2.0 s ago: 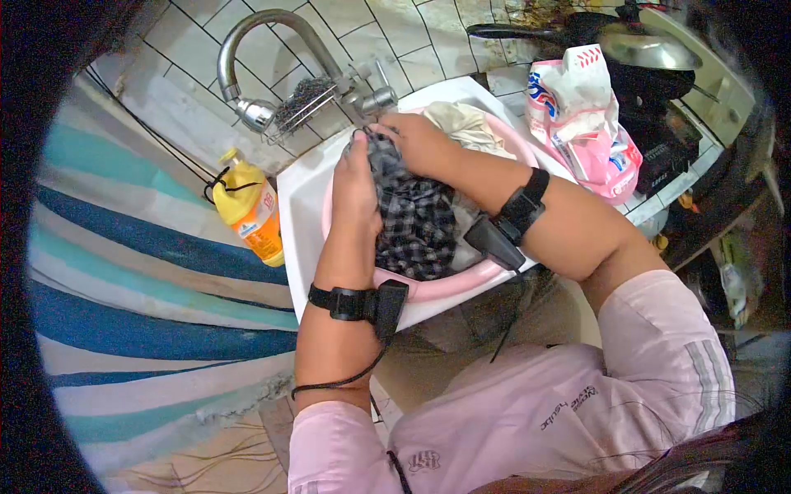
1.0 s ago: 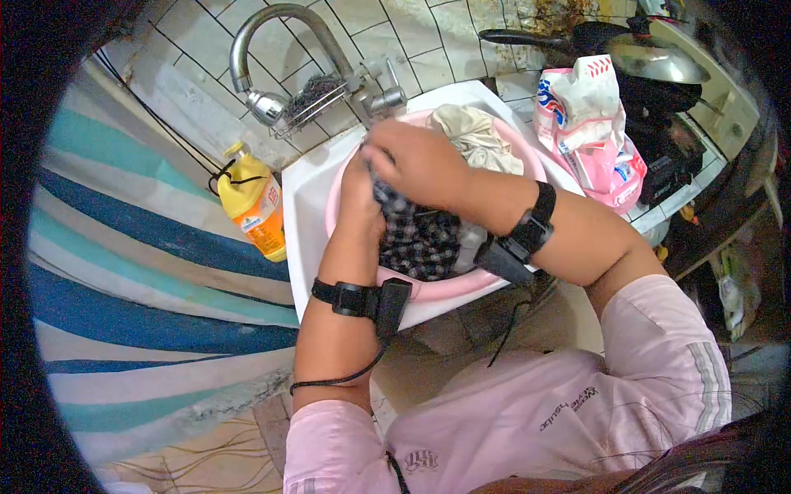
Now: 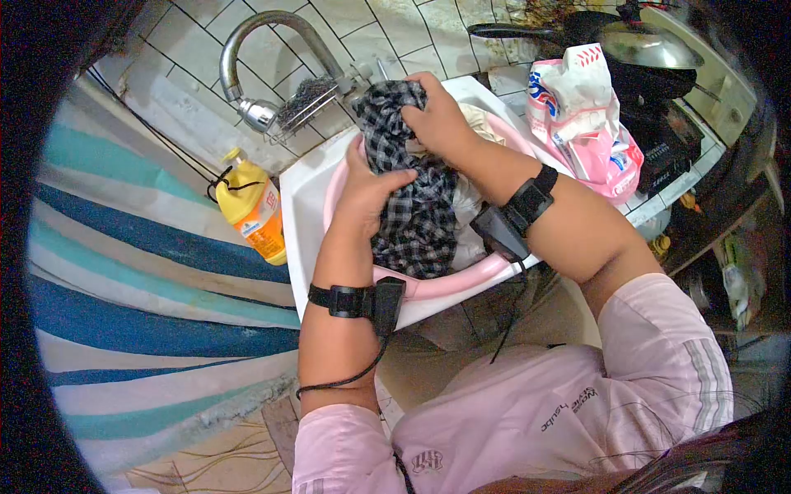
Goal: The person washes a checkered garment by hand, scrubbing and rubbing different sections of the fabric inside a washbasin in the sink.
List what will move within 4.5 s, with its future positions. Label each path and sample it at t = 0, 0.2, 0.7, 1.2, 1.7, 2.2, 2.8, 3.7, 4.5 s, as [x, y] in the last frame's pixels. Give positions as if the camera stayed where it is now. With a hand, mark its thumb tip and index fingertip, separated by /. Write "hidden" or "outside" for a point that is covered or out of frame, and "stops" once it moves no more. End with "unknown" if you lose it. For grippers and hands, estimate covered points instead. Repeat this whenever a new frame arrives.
black and grey checkered garment: [412, 200] [405, 190] [409, 232] [412, 223] [414, 209] [402, 209] [410, 199] [411, 190] [407, 219]
left hand: [407, 168]/[372, 134] [374, 152]/[365, 136] [347, 135]/[368, 138] [343, 133]/[375, 134] [355, 124]/[389, 134] [317, 147]/[321, 142] [389, 145]/[384, 126] [395, 156]/[335, 111] [342, 131]/[371, 130]
right hand: [407, 108]/[407, 83] [404, 120]/[398, 91] [363, 198]/[349, 175] [354, 159]/[355, 154] [372, 121]/[384, 117] [367, 160]/[376, 139] [400, 122]/[383, 106] [385, 120]/[381, 123] [371, 170]/[363, 150]

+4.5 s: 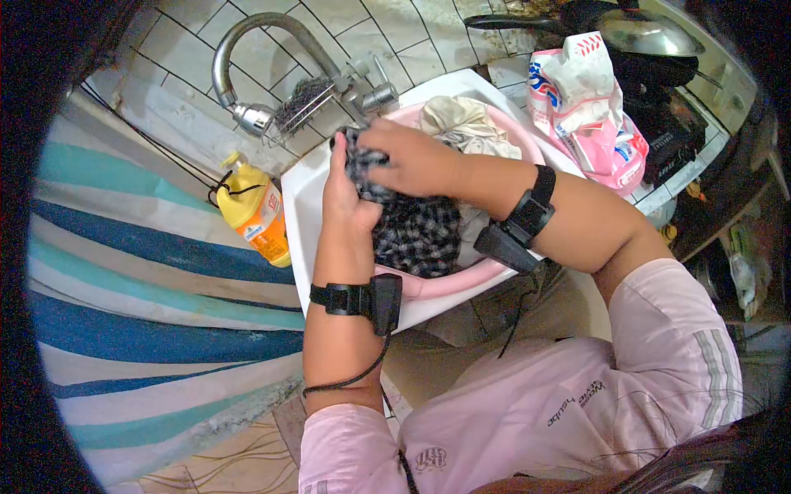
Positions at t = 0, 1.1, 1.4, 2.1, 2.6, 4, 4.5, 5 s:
black and grey checkered garment: [409, 217] [414, 204] [407, 217] [413, 228] [423, 200] [410, 206] [417, 202] [420, 231]
left hand: [339, 131]/[370, 129] [343, 128]/[377, 124] [316, 149]/[354, 131] [359, 133]/[370, 128] [402, 133]/[401, 142] [339, 133]/[358, 126] [359, 125]/[370, 123] [358, 149]/[380, 142]
right hand: [371, 169]/[362, 149] [373, 129]/[375, 126] [360, 175]/[351, 133] [368, 162]/[361, 144] [394, 117]/[389, 111] [363, 143]/[364, 120] [369, 120]/[371, 112] [362, 193]/[366, 170]

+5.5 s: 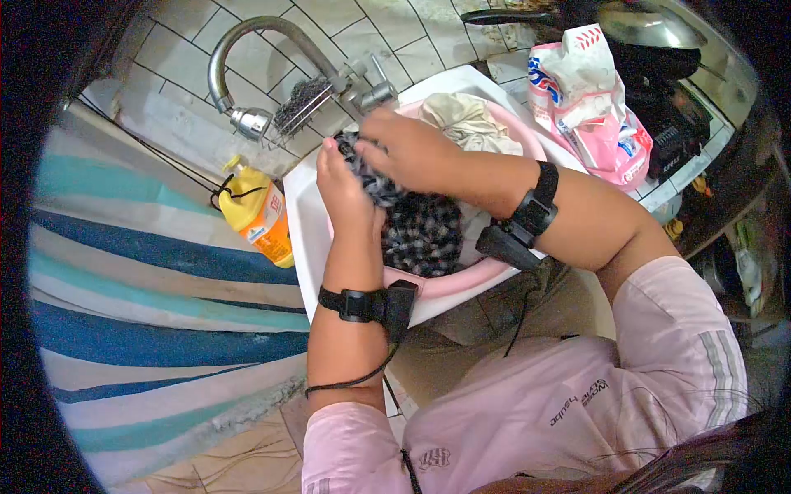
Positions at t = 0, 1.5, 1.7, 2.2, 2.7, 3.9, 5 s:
black and grey checkered garment: [415, 214] [419, 236] [421, 212] [417, 229] [413, 197] [416, 209] [415, 238]
left hand: [328, 137]/[351, 135] [336, 142]/[356, 137] [361, 128]/[381, 125] [349, 148]/[376, 144] [363, 125]/[383, 121] [352, 129]/[381, 122] [333, 144]/[364, 134]
right hand: [362, 141]/[371, 135] [350, 189]/[358, 176] [371, 121]/[378, 120] [352, 161]/[362, 149] [375, 100]/[387, 89] [360, 126]/[367, 123] [345, 191]/[344, 166]

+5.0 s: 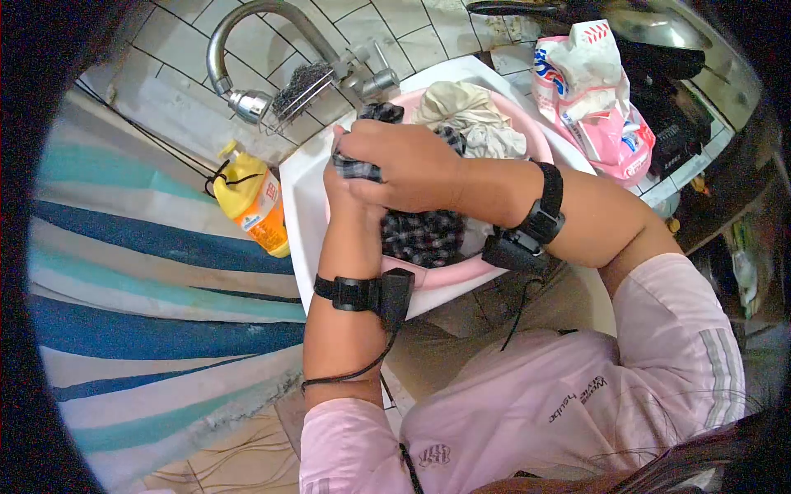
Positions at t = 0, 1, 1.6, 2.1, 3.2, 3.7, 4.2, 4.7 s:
black and grey checkered garment: [418, 226] [419, 175] [406, 181] [405, 178] [416, 175] [413, 190] [416, 197] [415, 221]
left hand: [334, 128]/[366, 118] [364, 115]/[349, 112] [342, 121]/[350, 112] [324, 132]/[339, 127] [377, 118]/[395, 126] [359, 117]/[384, 109] [354, 120]/[380, 114] [337, 123]/[367, 116]
right hand: [347, 175]/[346, 149] [398, 75]/[421, 62] [385, 117]/[383, 94] [380, 103]/[380, 87] [392, 96]/[413, 82] [368, 120]/[372, 104] [362, 125]/[372, 114] [352, 158]/[350, 140]

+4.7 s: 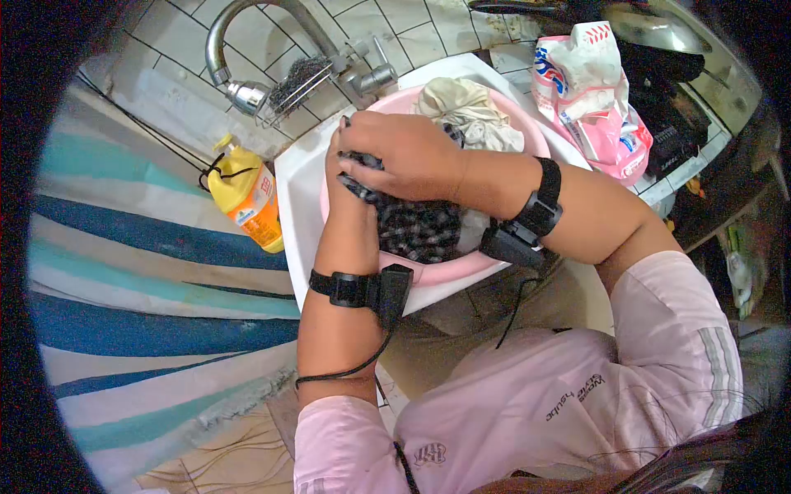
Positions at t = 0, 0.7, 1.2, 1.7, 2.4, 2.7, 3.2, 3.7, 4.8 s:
black and grey checkered garment: [413, 216] [419, 190] [398, 183] [406, 164] [402, 178] [410, 195] [411, 200] [381, 178] [415, 165]
left hand: [335, 116]/[366, 109] [362, 106]/[386, 105] [303, 133]/[327, 115] [319, 113]/[349, 100] [343, 123]/[359, 106] [349, 106]/[373, 105] [348, 119]/[371, 115] [278, 130]/[308, 111] [414, 172]/[393, 125]
right hand: [351, 151]/[349, 133] [370, 97]/[379, 92] [355, 137]/[352, 89] [384, 86]/[384, 79] [401, 109]/[375, 74] [381, 135]/[356, 105] [353, 136]/[364, 127] [392, 125]/[403, 107] [416, 62]/[409, 55]

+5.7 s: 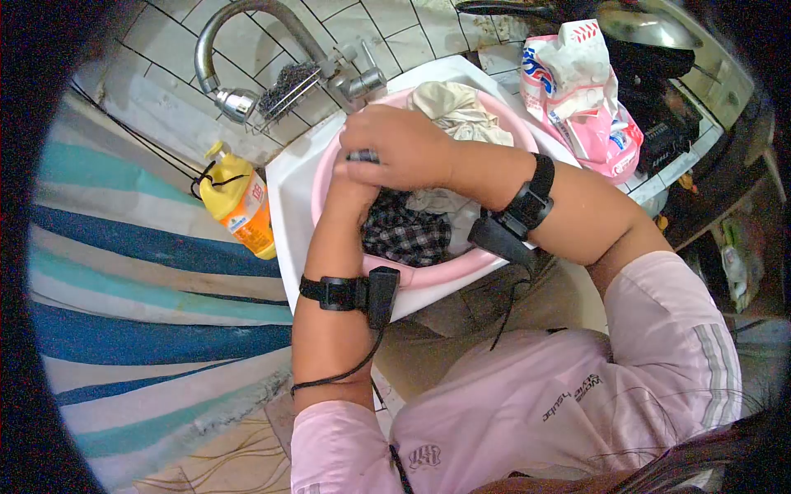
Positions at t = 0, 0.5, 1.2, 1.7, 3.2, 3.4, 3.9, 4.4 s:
black and grey checkered garment: [398, 221] [398, 221] [382, 180] [394, 170] [393, 197] [400, 187] [402, 192] [403, 200]
left hand: [386, 138]/[377, 120] [382, 139]/[379, 121] [359, 128]/[335, 116] [362, 196]/[365, 185] [329, 116]/[353, 111] [359, 110]/[387, 104] [360, 108]/[369, 105] [348, 114]/[370, 111]
right hand: [346, 151]/[351, 131] [344, 130]/[353, 121] [375, 136]/[374, 97] [417, 71]/[419, 46] [363, 127]/[356, 111] [380, 109]/[376, 98] [369, 104]/[375, 104] [361, 115]/[369, 114]

